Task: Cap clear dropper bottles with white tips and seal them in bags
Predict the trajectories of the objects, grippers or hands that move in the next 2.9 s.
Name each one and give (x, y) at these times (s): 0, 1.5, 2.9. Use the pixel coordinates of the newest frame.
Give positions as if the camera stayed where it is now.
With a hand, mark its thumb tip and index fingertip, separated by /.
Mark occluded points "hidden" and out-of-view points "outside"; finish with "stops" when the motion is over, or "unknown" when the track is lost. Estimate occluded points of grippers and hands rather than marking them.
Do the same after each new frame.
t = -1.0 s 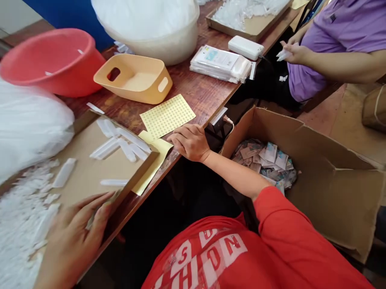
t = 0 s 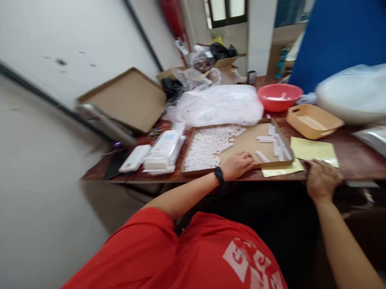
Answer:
left hand: (256, 166)/(254, 163) (264, 176)/(280, 174) (264, 180)/(280, 174)
right hand: (313, 167)/(305, 162) (309, 162)/(301, 159) (351, 150)/(348, 147)

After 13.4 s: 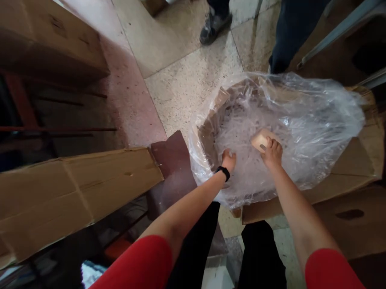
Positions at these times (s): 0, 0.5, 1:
small orange plastic basket: (263, 141) (269, 146) (259, 164)
left hand: (236, 152)/(232, 150) (228, 153)/(223, 152) (238, 173)/(234, 164)
right hand: (259, 147)/(266, 139) (269, 148)/(273, 143) (253, 181)/(257, 171)

